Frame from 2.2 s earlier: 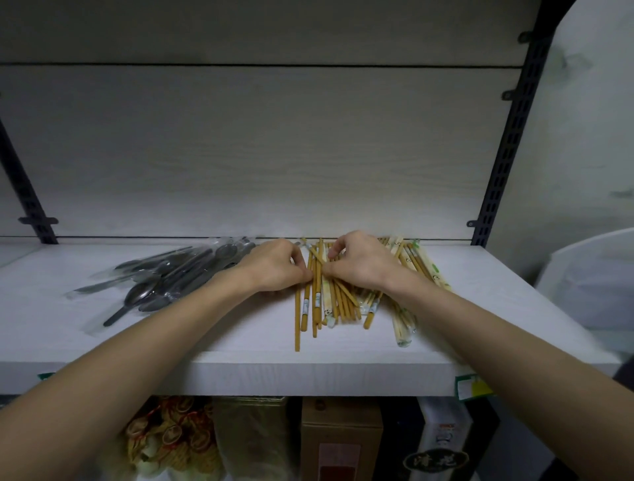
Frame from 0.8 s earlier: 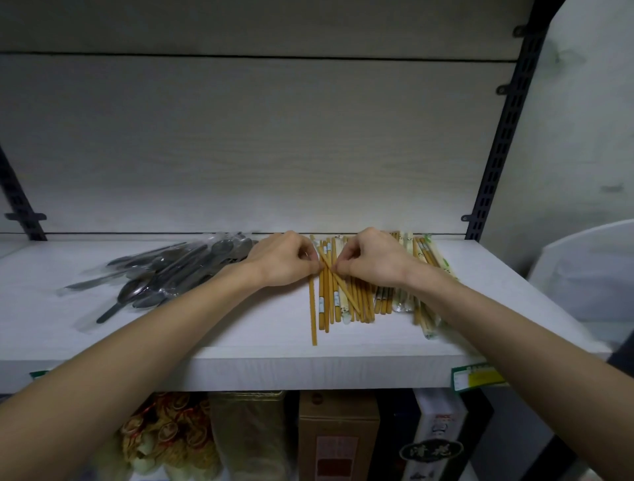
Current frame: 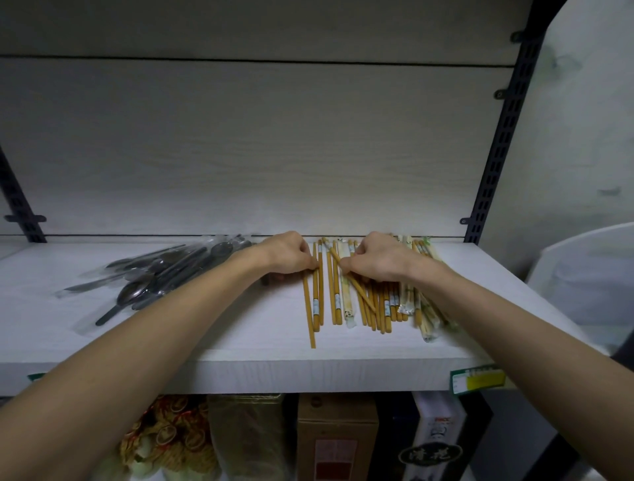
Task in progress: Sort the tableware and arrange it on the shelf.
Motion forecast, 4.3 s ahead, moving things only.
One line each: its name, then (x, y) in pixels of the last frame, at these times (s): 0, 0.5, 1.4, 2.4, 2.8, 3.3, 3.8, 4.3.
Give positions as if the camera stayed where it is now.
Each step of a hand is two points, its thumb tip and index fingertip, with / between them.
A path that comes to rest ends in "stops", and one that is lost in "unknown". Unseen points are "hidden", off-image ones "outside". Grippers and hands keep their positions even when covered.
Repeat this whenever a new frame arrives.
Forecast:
bamboo chopstick: (307, 300) (302, 298) (277, 299) (272, 308) (290, 304) (303, 306) (305, 303) (308, 305)
bamboo chopstick with label: (315, 292) (312, 290) (293, 290) hidden hidden hidden hidden hidden
bamboo chopstick with label: (351, 278) (357, 275) (355, 274) (330, 277) hidden hidden hidden hidden
chopsticks in panda-print wrapper: (346, 288) (346, 288) (346, 288) (346, 288) (346, 288) (346, 288) (361, 298) (363, 297)
left hand: (321, 259)/(311, 269) (325, 254)/(303, 265) (326, 268)/(311, 265) (298, 285)/(313, 284) (328, 275)/(323, 269) (327, 268)/(331, 263) (323, 270)/(320, 268) (323, 264)/(322, 265)
right hand: (337, 261)/(357, 269) (346, 262)/(360, 271) (346, 264)/(355, 277) (330, 267)/(338, 282) (345, 269)/(355, 271) (334, 274)/(348, 276) (345, 261)/(349, 260) (347, 273)/(335, 265)

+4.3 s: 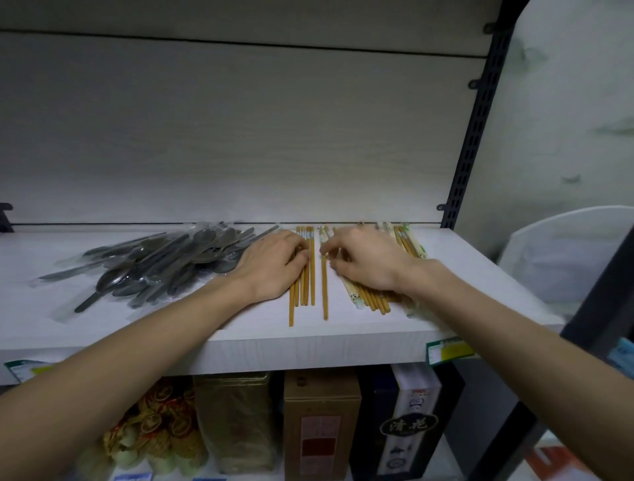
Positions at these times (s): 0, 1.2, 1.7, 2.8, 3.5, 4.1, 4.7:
bamboo chopstick: (292, 289) (333, 292) (311, 287) stops
bunch of green-wrapped chopsticks: hidden (398, 265) (398, 265) (391, 268) (391, 259) (450, 241) (440, 264)
left hand: (307, 249)/(305, 250) (382, 247)/(373, 238) (390, 254)/(387, 236) (360, 259)/(352, 240) (358, 258)/(352, 242) (386, 246)/(374, 242) (414, 224)/(413, 227)
right hand: (330, 256)/(319, 249) (429, 244)/(438, 252) (385, 240)/(404, 249) (372, 256)/(390, 248) (373, 250)/(382, 252) (437, 230)/(453, 240) (433, 237)/(434, 254)

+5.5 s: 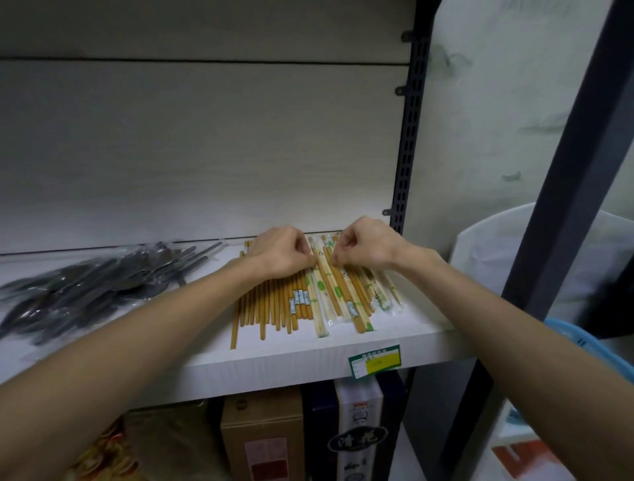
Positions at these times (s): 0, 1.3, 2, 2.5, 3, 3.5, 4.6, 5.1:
bamboo chopstick with label: (342, 283) (336, 261) (334, 273) hidden hidden hidden hidden hidden
bunch of labeled bamboo chopsticks: (299, 284) (299, 284) (299, 284) (299, 284) (291, 284) (295, 277) (284, 224) (283, 285)
left hand: (319, 259)/(308, 257) (270, 243)/(272, 246) (270, 247)/(273, 251) (270, 256)/(267, 251) (268, 254)/(267, 249) (267, 255)/(264, 249) (265, 257)/(265, 256) (280, 257)/(286, 248)
right hand: (333, 260)/(336, 260) (320, 225)/(329, 230) (346, 261)/(318, 264) (280, 252)/(292, 255) (283, 258)/(295, 257) (273, 251)/(289, 257) (279, 218)/(288, 228) (317, 271)/(285, 266)

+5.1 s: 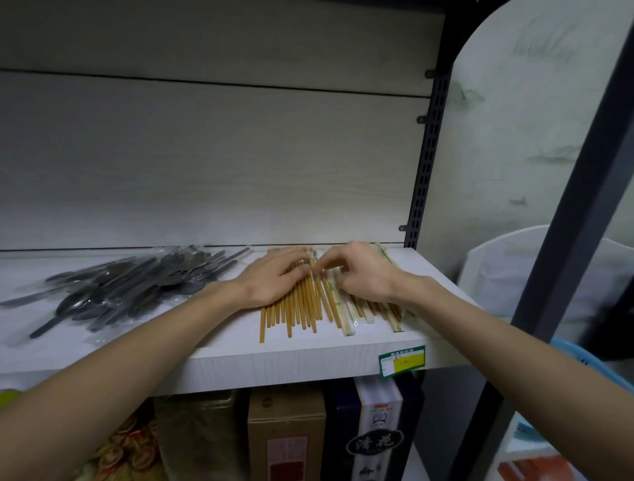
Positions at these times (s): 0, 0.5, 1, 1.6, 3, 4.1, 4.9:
chopsticks in green-print wrapper: (337, 298) (335, 297) (362, 258) (399, 277) hidden hidden hidden
chopsticks in green-print wrapper: hidden hidden (346, 288) (349, 292) (360, 296) (348, 294) (336, 292)
left hand: (308, 263)/(312, 256) (319, 273)/(321, 263) (329, 270)/(326, 258) (349, 267)/(327, 270) (363, 264)/(341, 267) (328, 264)/(317, 266) (341, 266)/(317, 262)
right hand: (344, 277)/(314, 272) (327, 282)/(342, 283) (361, 241)/(362, 250) (388, 259)/(402, 265) (373, 267)/(385, 270) (344, 273)/(352, 272) (342, 271)/(353, 268)

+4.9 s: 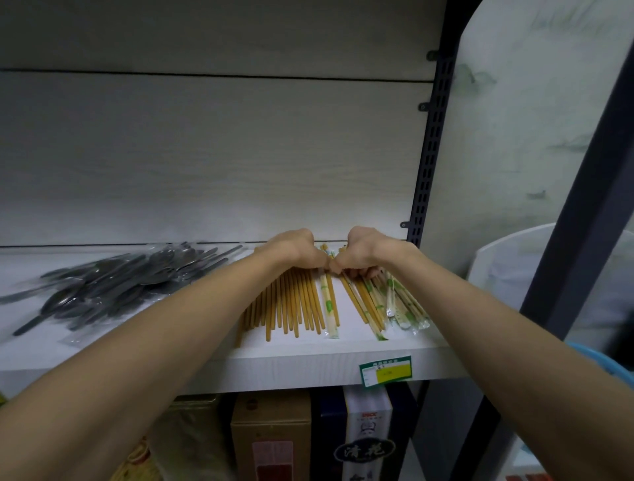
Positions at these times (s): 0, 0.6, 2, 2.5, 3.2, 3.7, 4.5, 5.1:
chopsticks in green-print wrapper: (365, 296) (360, 279) (380, 288) hidden hidden hidden hidden hidden
pile of green-wrapped chopsticks: (401, 298) (401, 298) (387, 285) (384, 287) stops
left hand: (333, 265)/(309, 260) (324, 249)/(319, 260) (346, 267)/(352, 264) (362, 268)/(358, 267) (365, 271)/(363, 259) (370, 270)/(359, 260) (365, 266)/(361, 252) (344, 279)/(348, 275)
right hand: (334, 270)/(345, 267) (355, 245)/(356, 257) (373, 267)/(378, 262) (378, 255)/(378, 267) (375, 254)/(388, 271) (377, 261)/(375, 267) (386, 258)/(388, 260) (381, 273)/(370, 268)

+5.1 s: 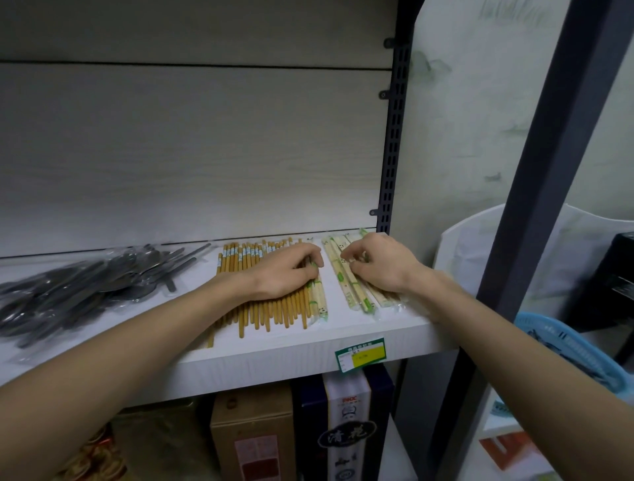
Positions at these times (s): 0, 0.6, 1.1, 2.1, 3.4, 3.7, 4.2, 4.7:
left hand: (317, 269)/(321, 265) (328, 264)/(333, 247) (338, 262)/(335, 256) (332, 260)/(327, 244) (359, 262)/(352, 262) (370, 270)/(371, 257) (370, 267)/(370, 247) (345, 269)/(323, 249)
right hand: (352, 261)/(342, 256) (342, 266)/(346, 270) (348, 255)/(354, 261) (344, 256)/(356, 269) (378, 265)/(374, 261) (376, 263)/(375, 257) (405, 262)/(381, 248) (352, 257)/(352, 247)

